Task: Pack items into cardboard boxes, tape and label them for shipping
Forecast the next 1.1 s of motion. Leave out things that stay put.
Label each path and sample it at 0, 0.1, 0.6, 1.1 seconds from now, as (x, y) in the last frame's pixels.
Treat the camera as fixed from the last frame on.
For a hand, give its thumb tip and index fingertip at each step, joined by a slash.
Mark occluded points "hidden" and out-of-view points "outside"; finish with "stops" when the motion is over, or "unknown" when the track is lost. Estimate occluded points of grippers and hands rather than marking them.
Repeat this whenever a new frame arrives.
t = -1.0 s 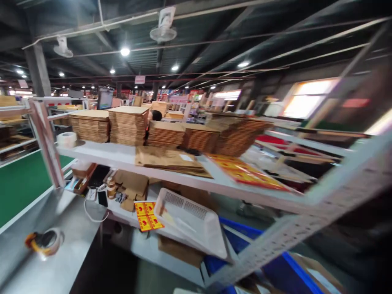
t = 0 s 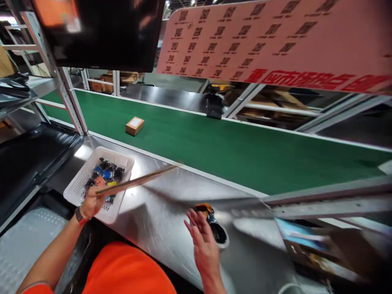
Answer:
larger folding cardboard box: (153, 203) (170, 212) (187, 233) (178, 232)
right hand: (193, 226)/(194, 213) (215, 229)/(210, 212) (221, 254)/(210, 238) (190, 238)/(186, 222)

